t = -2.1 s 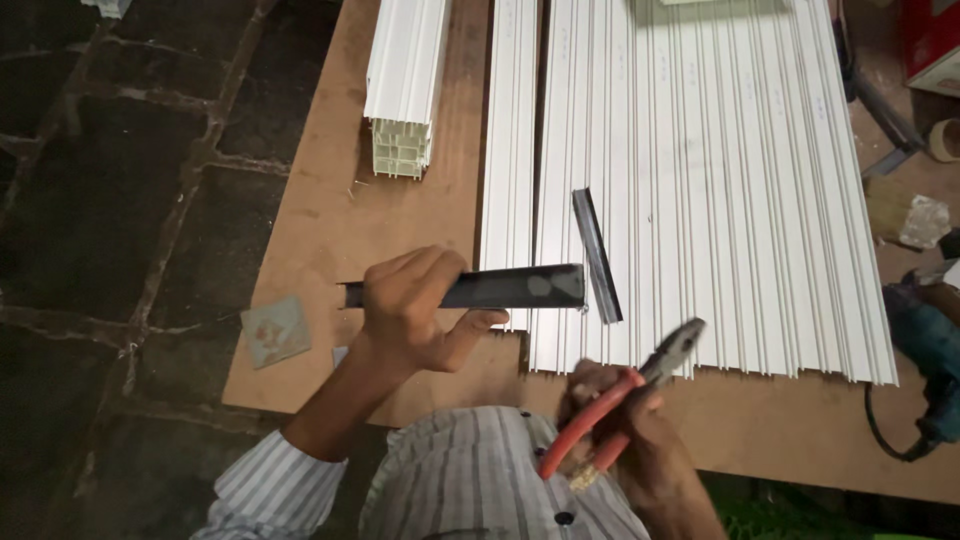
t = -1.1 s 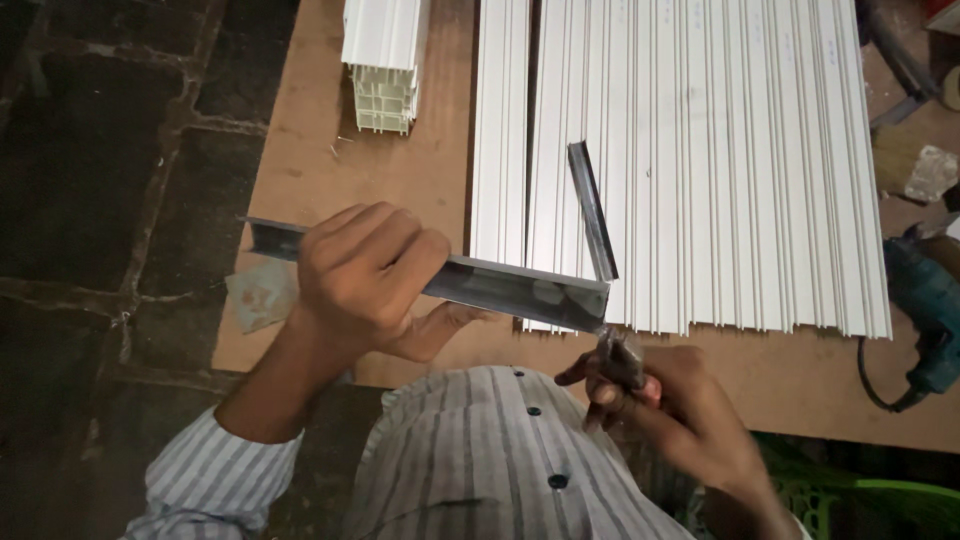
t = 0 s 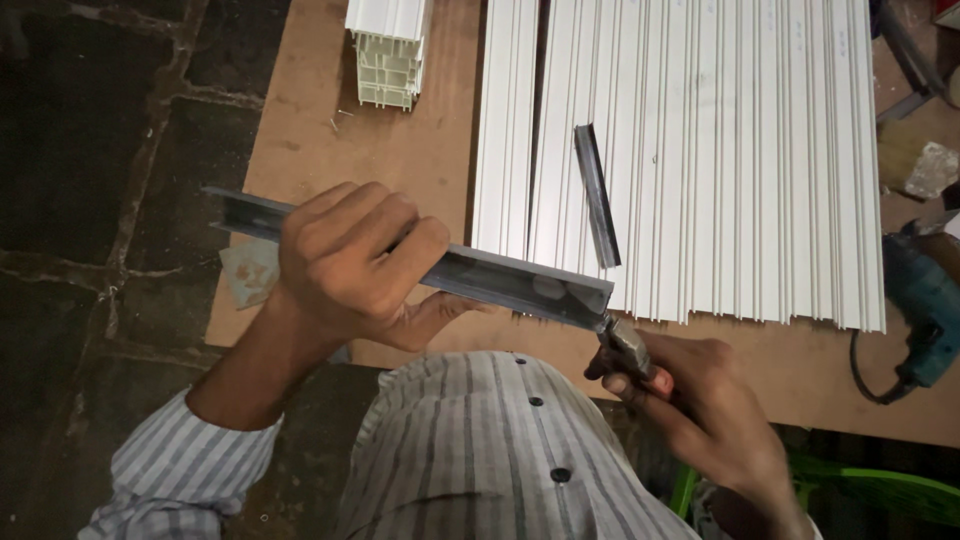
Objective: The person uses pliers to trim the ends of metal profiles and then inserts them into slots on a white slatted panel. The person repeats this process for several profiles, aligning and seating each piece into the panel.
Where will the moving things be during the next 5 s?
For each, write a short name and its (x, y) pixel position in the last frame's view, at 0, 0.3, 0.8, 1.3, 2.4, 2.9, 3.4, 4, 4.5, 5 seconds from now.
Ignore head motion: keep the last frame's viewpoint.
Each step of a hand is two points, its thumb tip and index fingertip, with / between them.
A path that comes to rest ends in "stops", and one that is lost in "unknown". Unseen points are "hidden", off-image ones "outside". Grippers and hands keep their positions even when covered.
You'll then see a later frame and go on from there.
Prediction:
red-handled pliers: (634, 361) (631, 363) (633, 363) (636, 365) (624, 376) (942, 403) (769, 241) (684, 265) stops
long metal profile: (415, 260) (415, 260) (417, 262) (418, 264) (523, 255) (456, 185) (419, 214) (397, 225) (492, 313) (453, 351)
left hand: (505, 296)/(420, 244) (505, 301)/(420, 249) (507, 300)/(424, 249) (505, 303)/(427, 249) (552, 292)/(510, 257) (411, 126)/(466, 180) (377, 171)/(424, 218) (401, 181)/(407, 232) (553, 311)/(496, 325) (522, 372)/(467, 360)
right hand: (620, 379)/(606, 365) (624, 383)/(606, 363) (621, 380)/(604, 361) (612, 379)/(635, 387) (613, 463)/(631, 429) (873, 413)/(855, 463) (716, 250)/(737, 256) (703, 236)/(794, 223) (586, 338)/(609, 301) (553, 374)/(567, 354)

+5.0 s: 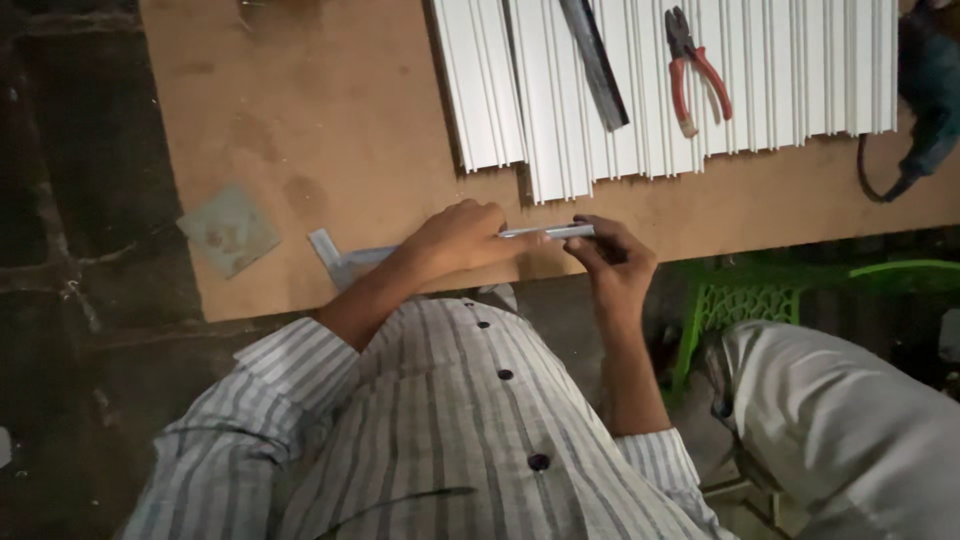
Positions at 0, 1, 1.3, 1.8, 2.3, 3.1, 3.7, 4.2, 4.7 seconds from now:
long metal profile: (465, 245) (586, 296) (579, 291) (567, 293) (567, 292) (570, 293) (561, 273) (546, 230) hidden
left hand: (541, 246)/(480, 249) (323, 144)/(334, 155) (295, 150)/(315, 165) (297, 148)/(317, 163) (274, 152)/(290, 169) (293, 165)/(306, 183) (291, 175)/(303, 194) (279, 174)/(291, 188) (259, 178)/(272, 194)
right hand: (570, 240)/(579, 216) (626, 374)/(620, 370) (614, 364)/(614, 361) (598, 360)/(597, 361) (599, 363)/(598, 360) (592, 363)/(594, 359) (580, 327)/(577, 325) (528, 250)/(530, 238) (535, 217)/(536, 202)

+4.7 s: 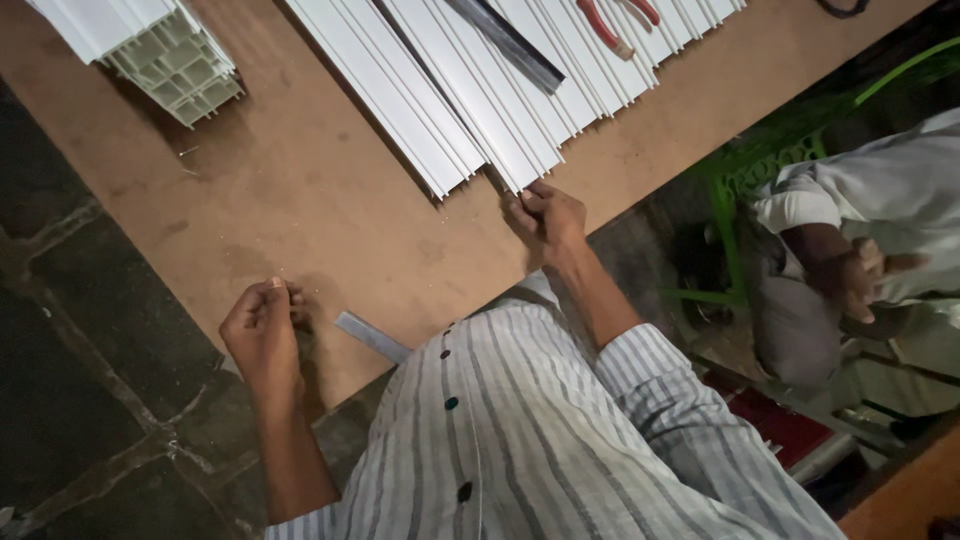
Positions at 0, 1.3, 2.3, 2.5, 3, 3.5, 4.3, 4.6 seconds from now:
medium metal profile: (509, 42) (509, 42) (509, 42) (509, 42) (509, 42) (509, 42) (516, 26) (572, 103)
white plastic slat: (387, 93) (387, 93) (387, 93) (387, 93) (387, 93) (387, 93) (387, 93) outside
left hand: (276, 277)/(292, 284) (254, 260)/(276, 268) (282, 277)/(302, 284) (297, 276)/(315, 281) (316, 273)/(335, 279) (346, 260)/(362, 270) (404, 132)/(335, 102) (425, 74)/(344, 26)
right hand: (524, 191)/(519, 176) (518, 165)/(517, 170) (520, 168)/(518, 167) (524, 164)/(519, 167) (529, 170)/(527, 178) (556, 83)/(570, 52) (554, 121)/(563, 114) (611, 194)/(622, 182)

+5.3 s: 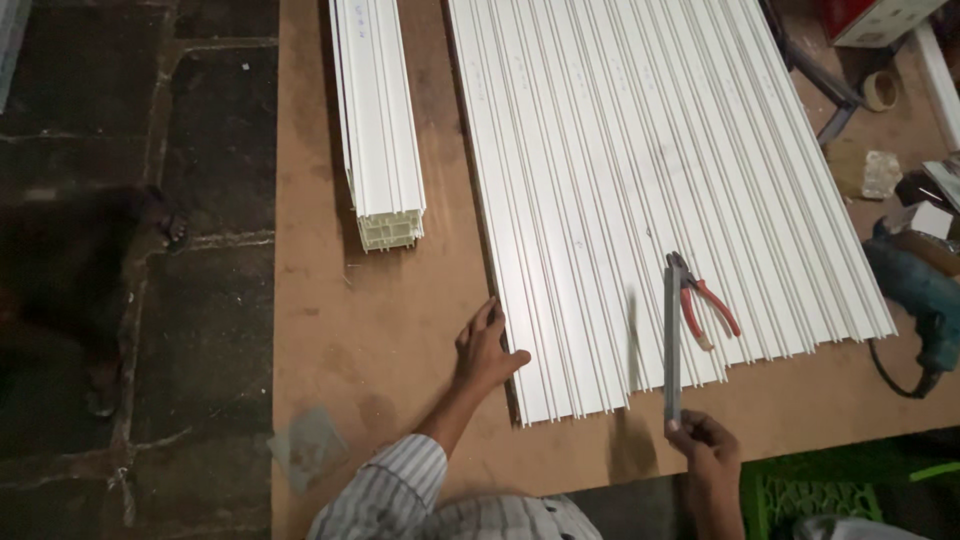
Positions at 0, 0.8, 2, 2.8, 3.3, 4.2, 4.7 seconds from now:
medium metal profile: (672, 348) (631, 443) (576, 489) (565, 493) (551, 469) (541, 444) hidden
white plastic slat: (495, 210) (511, 347) stops
left hand: (534, 351)/(504, 294) (521, 372)/(502, 319) (358, 427)/(354, 405) (357, 428)/(360, 409) (367, 425)/(371, 407) (364, 422)/(362, 407) (380, 458)/(372, 436)
right hand: (671, 423)/(671, 415) (666, 536)/(675, 530) outside outside (573, 507)/(560, 502) (544, 474)/(550, 456) (544, 435)/(544, 417)

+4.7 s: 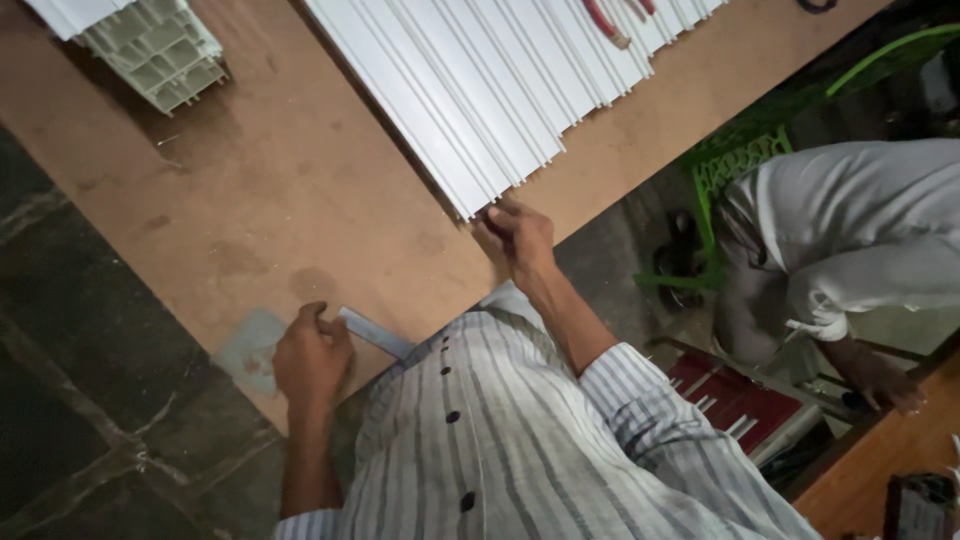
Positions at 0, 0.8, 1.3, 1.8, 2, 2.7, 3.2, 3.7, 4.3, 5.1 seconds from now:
short metal profile: (377, 334) (376, 327) (367, 266) (370, 254) (429, 256) (713, 82) (691, 68) (597, 172) (759, 41) (755, 15)
left hand: (342, 313)/(323, 299) (384, 309)/(345, 298) (371, 263)/(342, 260) (396, 250)/(366, 229) (437, 256)/(419, 240) (630, 144)/(624, 85) (606, 122)/(590, 97) (540, 187)/(533, 159) (421, 179)/(387, 155) outside
right hand: (493, 212)/(487, 197) (514, 232)/(514, 211) (528, 223)/(528, 199) (474, 269)/(470, 228) (459, 277)/(439, 224) (653, 106)/(682, 57) (675, 58)/(692, 24) (608, 190)/(605, 173) (769, 73)/(772, 60) (751, 50)/(754, 50)

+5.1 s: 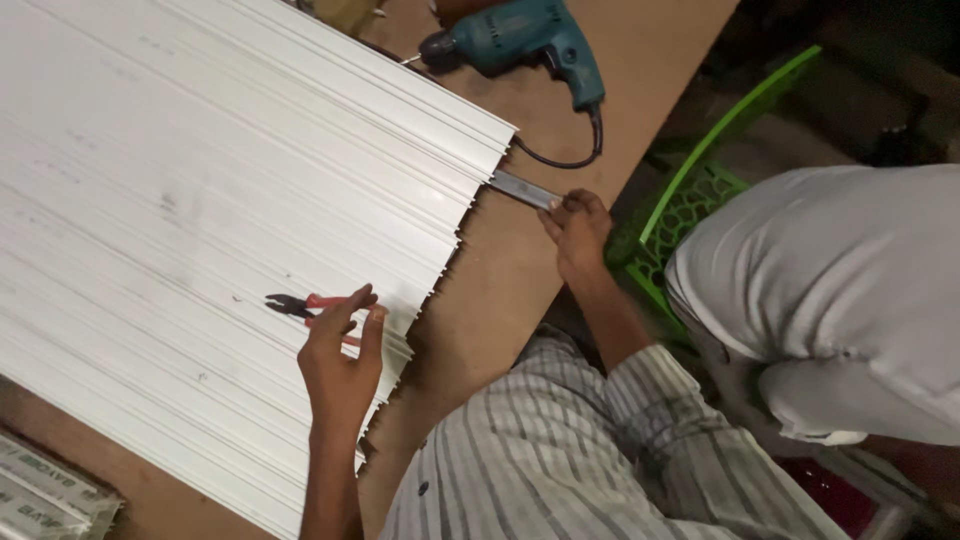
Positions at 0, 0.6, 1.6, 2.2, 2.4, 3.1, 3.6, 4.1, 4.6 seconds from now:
short metal profile: (525, 191) (532, 190) (529, 194) (525, 201) (525, 203) (525, 200) (463, 204) (457, 202) (468, 219)
left hand: (377, 311)/(367, 287) (446, 230)/(429, 184) (451, 219)/(467, 167) (451, 220)/(466, 169) (451, 220)/(464, 169) (476, 231)/(452, 166) (484, 211)/(476, 199) (453, 190)/(459, 183) (459, 206)/(469, 205)
right hand: (560, 197)/(569, 185) (563, 190)/(572, 182) (561, 202)/(581, 207) (543, 216)/(558, 220) (545, 216)/(557, 216) (550, 218)/(569, 187) (508, 206)/(545, 132) (515, 247)/(513, 225) (512, 238)/(520, 212)

